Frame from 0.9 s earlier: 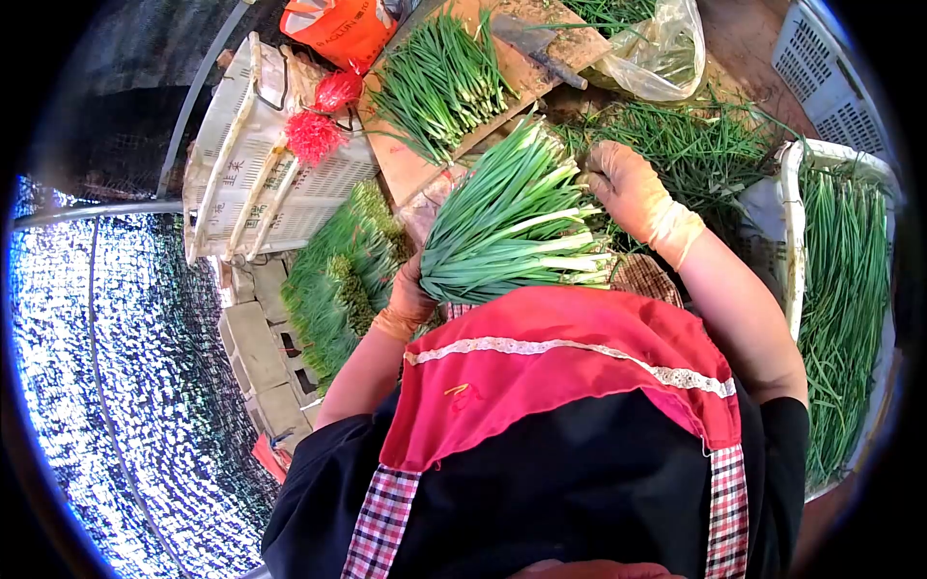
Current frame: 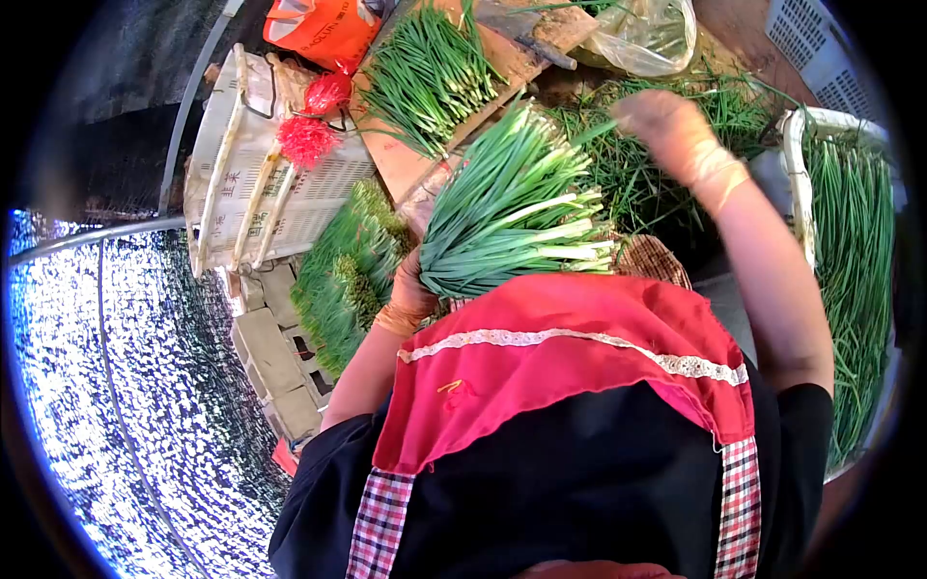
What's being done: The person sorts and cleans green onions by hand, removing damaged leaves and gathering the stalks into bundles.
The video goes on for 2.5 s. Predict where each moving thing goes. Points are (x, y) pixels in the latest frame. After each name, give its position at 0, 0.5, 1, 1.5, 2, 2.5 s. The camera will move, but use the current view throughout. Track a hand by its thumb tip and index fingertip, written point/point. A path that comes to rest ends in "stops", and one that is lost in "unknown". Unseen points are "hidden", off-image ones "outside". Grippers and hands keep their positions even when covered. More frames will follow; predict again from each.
bunch of long green onions: (507, 211) (509, 211) (505, 214) (418, 140) outside outside
left hand: (451, 265)/(452, 239) (449, 264)/(451, 239) (435, 259)/(449, 240) (318, 107)/(331, 75) unknown
right hand: (636, 130)/(631, 120) (621, 205)/(615, 201) (563, 151)/(548, 142) (730, 137)/(728, 122) outside (586, 62)/outside

